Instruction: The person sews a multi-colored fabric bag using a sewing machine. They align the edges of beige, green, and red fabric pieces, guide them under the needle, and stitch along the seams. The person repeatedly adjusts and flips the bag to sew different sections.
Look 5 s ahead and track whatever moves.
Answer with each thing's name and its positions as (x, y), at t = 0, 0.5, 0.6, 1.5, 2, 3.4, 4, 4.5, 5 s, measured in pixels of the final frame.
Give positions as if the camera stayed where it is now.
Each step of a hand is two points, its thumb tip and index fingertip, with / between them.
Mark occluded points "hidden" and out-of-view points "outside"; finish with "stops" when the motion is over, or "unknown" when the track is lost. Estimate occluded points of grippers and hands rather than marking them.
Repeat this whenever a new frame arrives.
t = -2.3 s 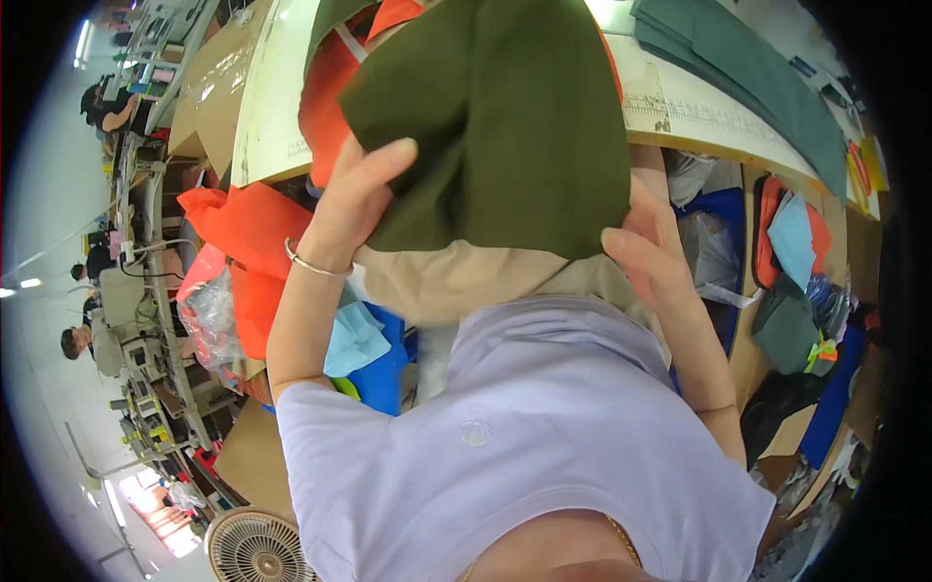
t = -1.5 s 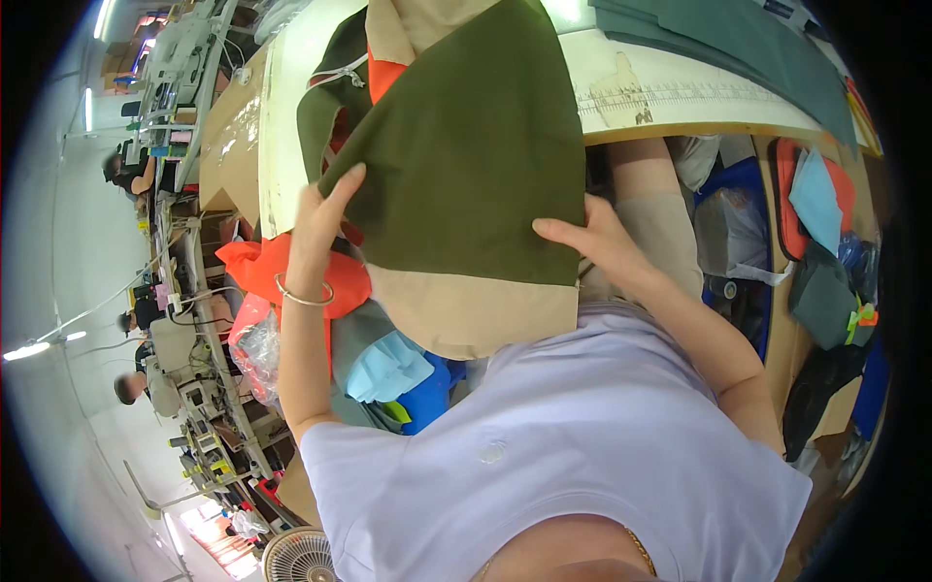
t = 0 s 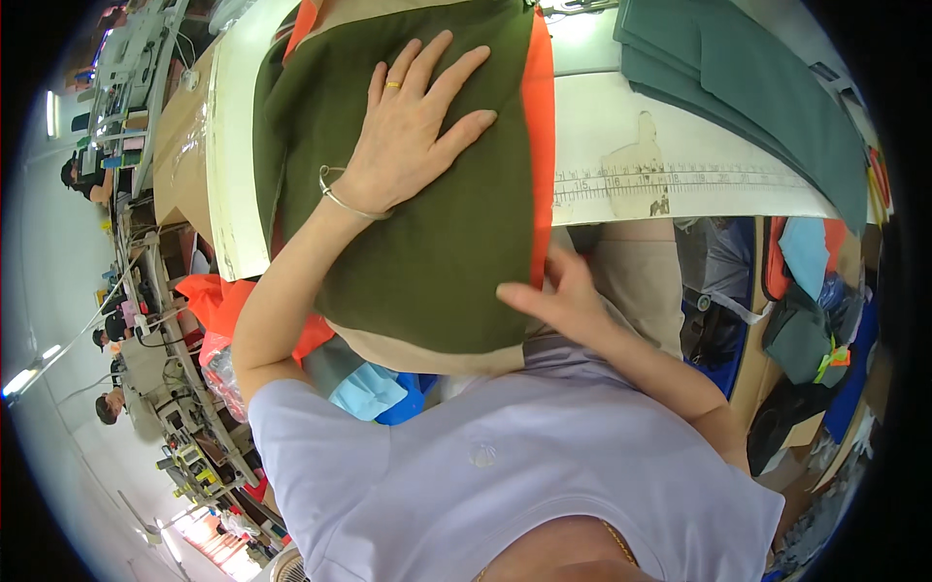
green, beige and red fabric bag: (415, 196) (409, 181) (402, 174) (413, 169) (413, 183) (416, 185) (410, 190) (402, 191) (410, 183)
left hand: (477, 117)/(479, 54) (508, 132)/(531, 85) (496, 130)/(516, 82) (522, 88)/(530, 33) (292, 125)/(295, 123) (362, 150)/(352, 102) (298, 181)/(320, 134) (236, 181)/(276, 140) (232, 137)/(246, 120)
right hand: (500, 290)/(498, 248) (489, 356)/(488, 338) (494, 325)/(493, 311) (496, 300)/(492, 286) (514, 295)/(519, 316) (515, 288)/(525, 320) (514, 291)/(513, 319) (518, 290)/(514, 314) (518, 309)/(516, 328)

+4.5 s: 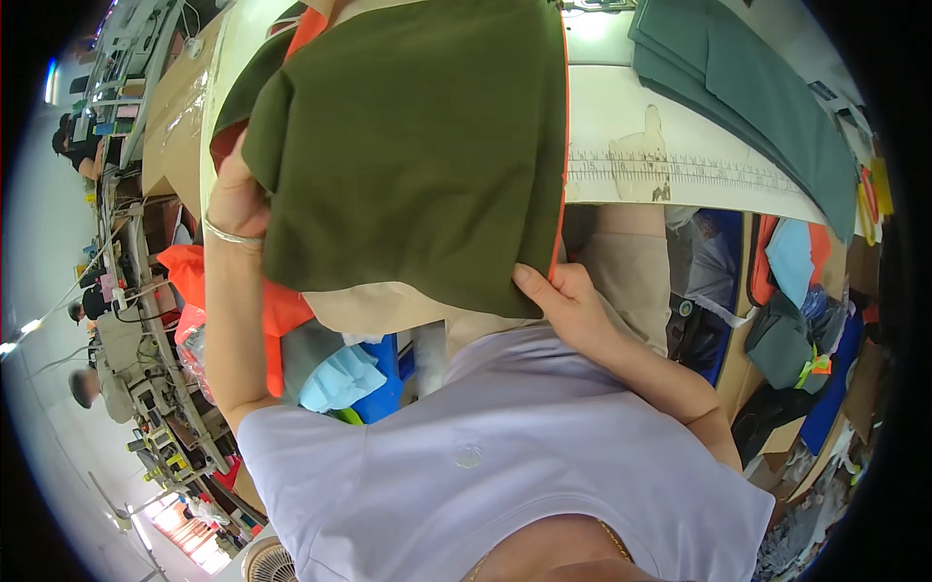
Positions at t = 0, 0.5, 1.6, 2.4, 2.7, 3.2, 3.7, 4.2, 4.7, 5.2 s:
green, beige and red fabric bag: (408, 160) (414, 156) (413, 104) (411, 79) (408, 115) (459, 224) (442, 235) (435, 192) (435, 142) (429, 111)
left hand: (238, 136)/(283, 100) (235, 99)/(251, 84) (536, 128)/(565, 85) (536, 101)/(554, 72) (528, 183)/(559, 147) (443, 127)/(445, 91) (517, 166)/(549, 114) (520, 169)/(565, 139) (533, 171)/(567, 139) (541, 124)/(570, 91)
right hand: (515, 270)/(508, 296) (514, 290)/(510, 310) (519, 363)/(515, 346) (524, 268)/(507, 260) (518, 321)/(509, 294) (528, 446)/(482, 403) (491, 353)/(487, 352) (497, 378)/(495, 362) (508, 387)/(496, 371) (511, 359)/(497, 338)

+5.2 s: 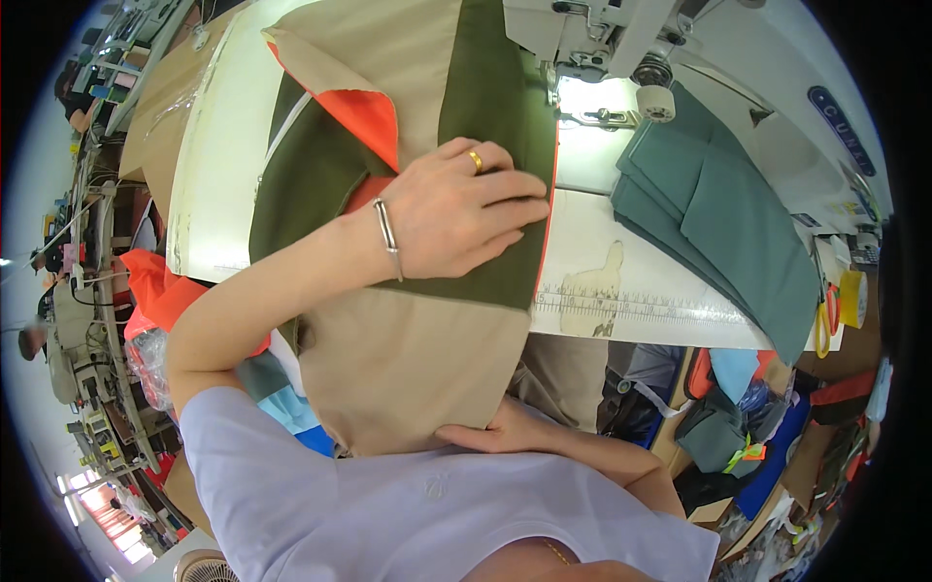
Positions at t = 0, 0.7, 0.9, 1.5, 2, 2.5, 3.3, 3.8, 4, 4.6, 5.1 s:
green, beige and red fabric bag: (400, 196) (402, 180) (409, 199) (395, 193) (406, 205) (405, 213) (410, 255) (440, 202) (429, 197) (396, 183) (403, 177)
left hand: (506, 234)/(543, 208) (511, 201)/(544, 174) (514, 159)/(540, 128) (504, 210)/(530, 178) (495, 164)/(534, 152) (400, 289)/(446, 251) (395, 256)/(404, 212) (390, 257)/(411, 232) (437, 326)/(465, 294) (516, 196)/(553, 152) (526, 188)/(558, 147)
right hand: (441, 438)/(430, 416) (448, 369)/(446, 350) (446, 372)/(446, 348) (436, 412)/(421, 382) (440, 368)/(432, 344) (416, 432)/(392, 409) (448, 394)/(446, 386) (506, 334)/(513, 309) (497, 342)/(496, 319) (501, 345)/(499, 324) (512, 345)/(504, 316)

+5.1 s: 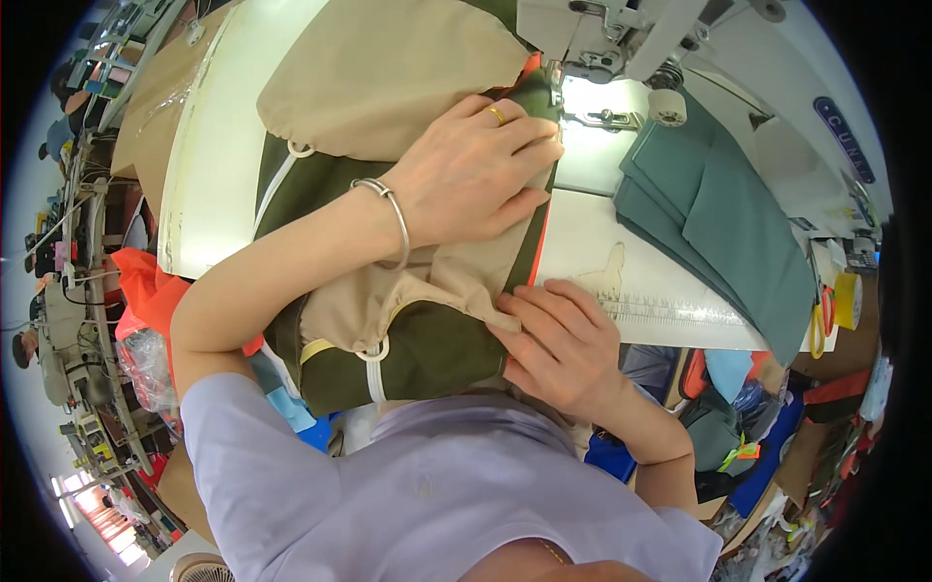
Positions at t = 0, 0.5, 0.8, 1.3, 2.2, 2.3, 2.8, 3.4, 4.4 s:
green, beige and red fabric bag: (400, 175) (408, 186) (405, 193) (405, 190) (400, 164) (399, 155) (399, 129) (397, 146) (434, 166)
left hand: (526, 188)/(558, 146) (483, 328)/(524, 286) (485, 308)/(516, 281) (485, 303)/(517, 278) (503, 265)/(533, 244) (508, 248)/(532, 227) (518, 156)/(539, 143) (512, 124)/(518, 114) (477, 129)/(510, 130)
right hand: (510, 346)/(502, 316) (504, 376)/(493, 352) (501, 383)/(484, 362) (513, 380)/(499, 352) (536, 339)/(525, 307) (543, 323)/(530, 289) (552, 237)/(540, 207) (542, 241)/(535, 212) (535, 244)/(537, 228)

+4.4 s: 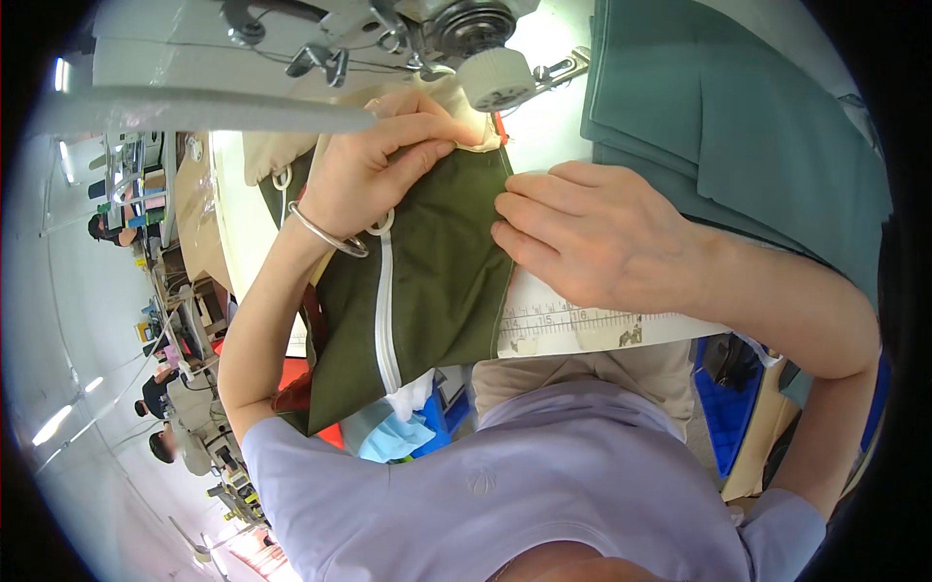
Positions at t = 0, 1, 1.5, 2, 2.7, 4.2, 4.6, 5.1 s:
green, beige and red fabric bag: (400, 218) (384, 228) (363, 217) (368, 192) (369, 175) (360, 161) (329, 137) (273, 253)
left hand: (434, 152)/(465, 136) (472, 146)/(470, 139) (452, 186)/(485, 145) (463, 166)/(495, 129) (455, 115)/(478, 99) (443, 87)/(469, 72) (414, 87)/(425, 71) (406, 260)/(384, 233)
right hand: (540, 249)/(533, 232) (546, 248)/(536, 233) (549, 244)/(522, 219) (559, 232)/(525, 205) (578, 117)/(559, 88) (572, 10)/(579, 3) (598, 64)/(617, 75) (566, 277)/(564, 289)

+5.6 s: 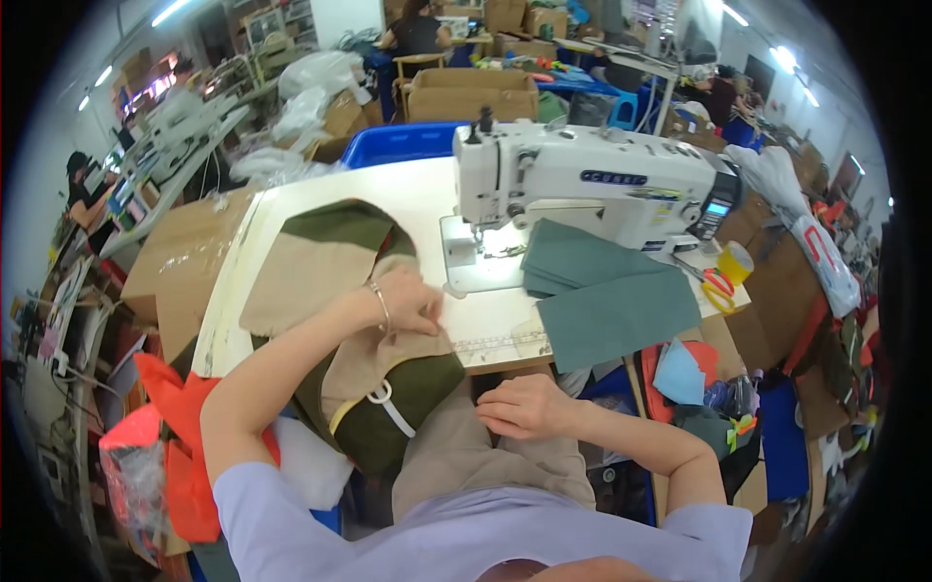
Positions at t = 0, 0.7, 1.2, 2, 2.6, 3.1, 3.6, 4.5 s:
green, beige and red fabric bag: (349, 320) (314, 218) (320, 338) (390, 470) (387, 453) (376, 337) (391, 330) (401, 331)
left hand: (430, 334)/(429, 314) outside (167, 64)/(220, 50) (286, 260)/(330, 276) (229, 381)/(237, 376) (428, 195)/(431, 183) (450, 283)/(462, 251) (457, 252)/(441, 251)
right hand: (486, 421)/(485, 413) (416, 311)/(400, 252) (448, 189)/(387, 210) (366, 452)/(341, 420) (465, 438)/(418, 423) (423, 395)/(414, 381) (456, 438)/(444, 419) (454, 429)/(449, 423)

